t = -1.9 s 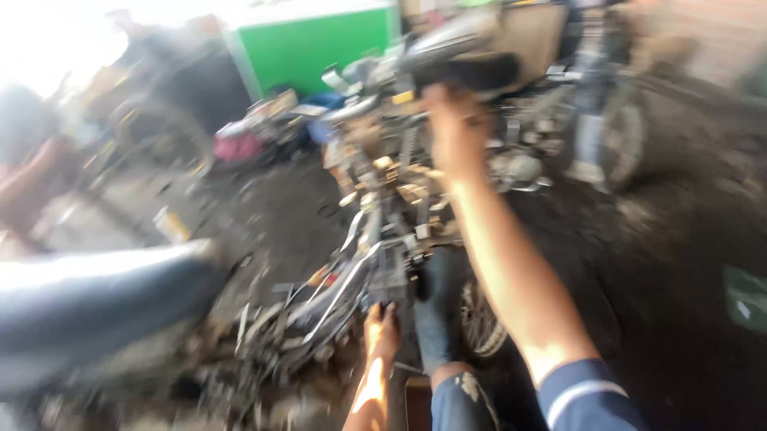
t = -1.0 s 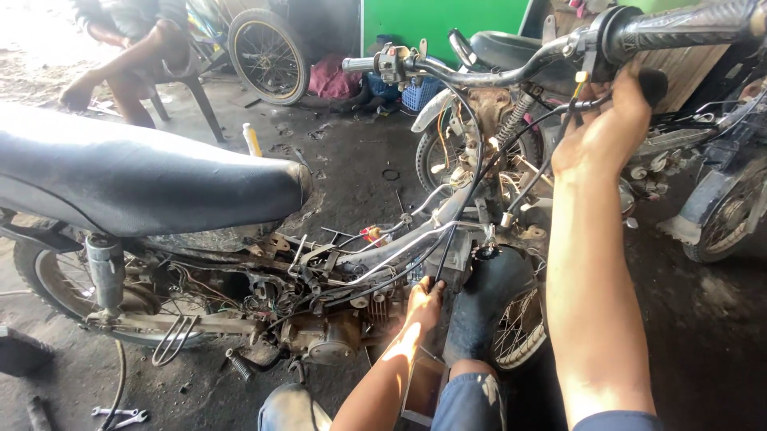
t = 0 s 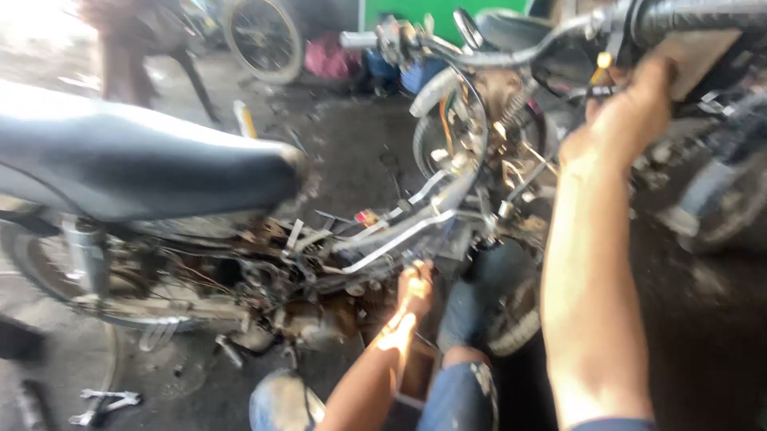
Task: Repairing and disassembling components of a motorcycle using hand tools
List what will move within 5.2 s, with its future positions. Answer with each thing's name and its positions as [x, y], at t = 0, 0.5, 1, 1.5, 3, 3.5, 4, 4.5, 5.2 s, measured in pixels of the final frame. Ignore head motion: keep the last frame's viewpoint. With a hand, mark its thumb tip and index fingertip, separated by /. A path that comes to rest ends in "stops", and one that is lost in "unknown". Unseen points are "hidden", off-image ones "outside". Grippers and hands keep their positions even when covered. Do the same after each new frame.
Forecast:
black throttle cable: [467, 192] [470, 176] [442, 227] hidden hidden [461, 237] [471, 222] stops
small round metal carburetor cap: hidden hidden hidden hidden hidden [414, 389] [407, 365] [400, 344] [403, 329]
left hand: [425, 260]/[431, 277] [420, 257]/[424, 269] [399, 303]/[400, 300] [412, 336]/[420, 324] unknown
right hand: [669, 55]/[632, 53] [666, 124]/[667, 109] [477, 283]/[471, 290] [418, 287]/[416, 290] [375, 335]/[378, 341] [416, 394]/[419, 395] [422, 314]/[422, 303] [404, 318]/[405, 307] [405, 315]/[407, 306]

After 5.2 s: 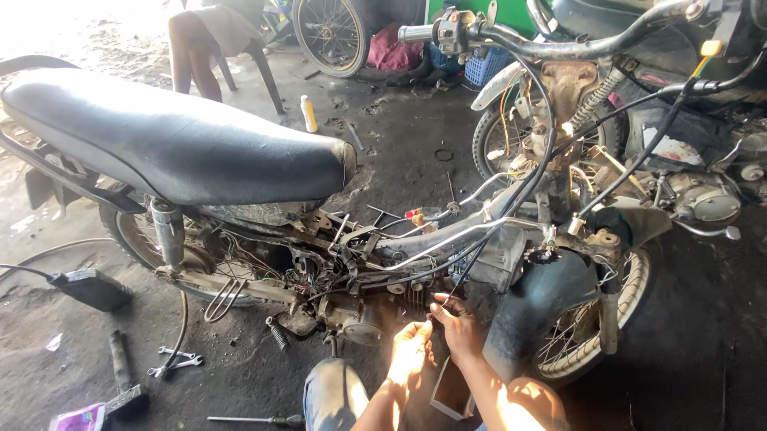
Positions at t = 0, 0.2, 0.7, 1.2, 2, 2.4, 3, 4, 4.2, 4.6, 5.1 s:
black throttle cable: [508, 212] [509, 207] [507, 218] [504, 229] [504, 228] [506, 228] [514, 212] [514, 207] stops
small round metal carburetor cap: [428, 318] [427, 315] [433, 318] [438, 320] [442, 308] [441, 307] [440, 305] [448, 314] [454, 313] hidden hidden
left hand: [429, 323]/[431, 333] [431, 324]/[435, 332] [432, 326]/[437, 337] [438, 318]/[444, 327] [438, 309]/[444, 323] [443, 300]/[450, 316] [436, 304]/[441, 320] [445, 328]/[450, 335] [446, 338]/[447, 344] [443, 349]/[440, 359] [436, 343]/[444, 342]
right hand: [432, 305]/[435, 297] [432, 306]/[434, 295] [450, 296]/[446, 291] [452, 294]/[451, 289] [450, 292]/[450, 287] [449, 294]/[450, 291] [449, 287]/[451, 287] [452, 300]/[449, 285] [455, 297]/[454, 281] [447, 329]/[444, 306] [451, 325]/[439, 317]

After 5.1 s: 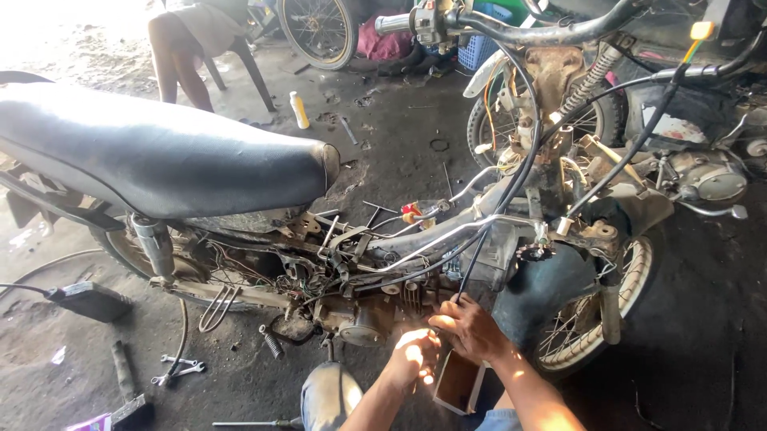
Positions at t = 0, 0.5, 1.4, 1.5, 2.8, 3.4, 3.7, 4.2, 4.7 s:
black throttle cable: [501, 206] [502, 224] [504, 258] [507, 259] [494, 232] [493, 232] [492, 232] [499, 221] [505, 209]
small coil spring: hidden hidden hidden hidden [424, 337] [432, 328] [434, 328] [439, 327] [443, 326]
left hand: [428, 349]/[436, 349] [435, 367]/[444, 378] [474, 407]/[475, 413] [473, 408]/[476, 414] [416, 346]/[416, 338] [437, 344]/[424, 322] [422, 343]/[417, 330] [426, 338]/[425, 332] [433, 329]/[426, 343]
right hand: [443, 331]/[430, 323] [461, 367]/[458, 355] [453, 334]/[449, 336] [451, 337]/[449, 331] [435, 326]/[441, 314] [430, 327]/[431, 320] [429, 327]/[432, 321] [428, 329]/[430, 330] [436, 328]/[432, 323]

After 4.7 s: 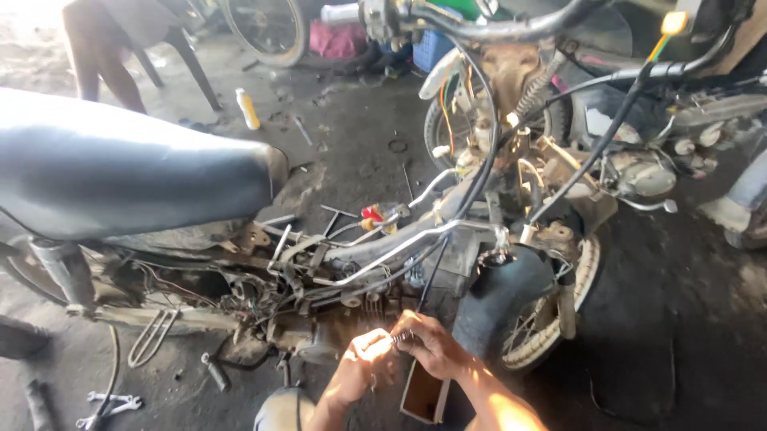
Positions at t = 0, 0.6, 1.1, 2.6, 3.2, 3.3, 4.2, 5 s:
black throttle cable: [465, 210] [465, 212] [433, 288] [442, 252] [438, 235] [440, 233] [443, 233] [443, 227]
left hand: [393, 342]/[386, 358] [380, 360]/[386, 350] [402, 408]/[395, 414] [432, 377]/[434, 373] [367, 341]/[376, 338] [369, 338]/[374, 333] [381, 343]/[368, 343] [384, 349]/[379, 340]

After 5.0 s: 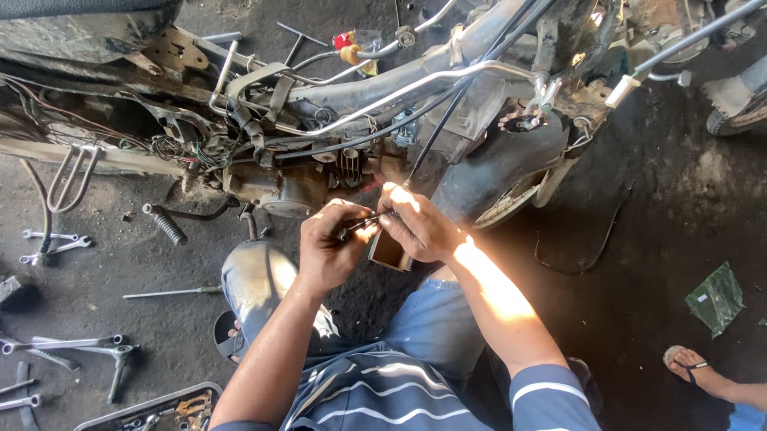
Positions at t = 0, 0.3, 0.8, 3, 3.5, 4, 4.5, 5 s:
black throttle cable: [473, 74] [479, 54] [496, 42] [511, 33] [514, 30] [505, 31] [503, 40] [504, 63]
small round metal carburetor cap: hidden hidden hidden hidden hidden hidden [409, 197] [424, 205]
throttle slide with needle: [352, 227] [347, 227] [346, 224] [409, 206] hidden hidden hidden hidden
left hand: [371, 228]/[368, 219] [370, 226]/[361, 226] [361, 221]/[359, 222] [426, 192]/[422, 180] [426, 200]/[428, 189] [419, 204]/[420, 202] [409, 207]/[400, 214] [427, 231]/[427, 223]
right hand: [382, 215]/[386, 218] [377, 207]/[377, 204] [378, 211]/[368, 205] unknown

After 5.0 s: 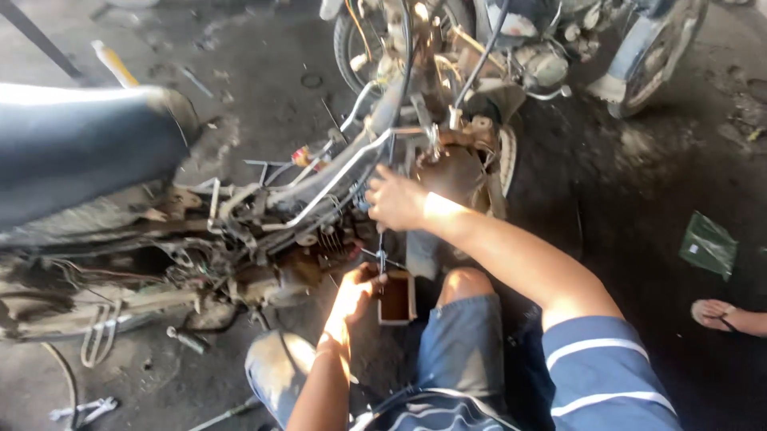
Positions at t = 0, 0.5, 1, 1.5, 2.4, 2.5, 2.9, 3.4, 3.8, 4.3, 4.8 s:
black throttle cable: [395, 132] [401, 143] [389, 139] [423, 121] [407, 115] [408, 114] [409, 113] [409, 113] [408, 115] [410, 107] [409, 103]
small round metal carburetor cap: [381, 255] [378, 238] [371, 221] [364, 204] hidden hidden hidden hidden hidden hidden hidden
left hand: [390, 275]/[390, 269] [382, 251]/[377, 248] [345, 215]/[343, 214] [358, 206]/[353, 205] [356, 213]/[343, 195] [353, 211]/[344, 194] [352, 208]/[350, 197] [353, 209]/[352, 197] [355, 211]/[355, 203] [364, 204]/[358, 199] [362, 201]/[361, 197]
right hand: [379, 234]/[375, 213] [374, 212]/[386, 202] [348, 198]/[361, 197] [373, 186]/[373, 186] [361, 192]/[368, 194] [362, 192]/[369, 195] [361, 188]/[368, 193] [362, 190]/[368, 192] [357, 190]/[365, 195] [359, 187]/[371, 194] [369, 200]/[371, 201]

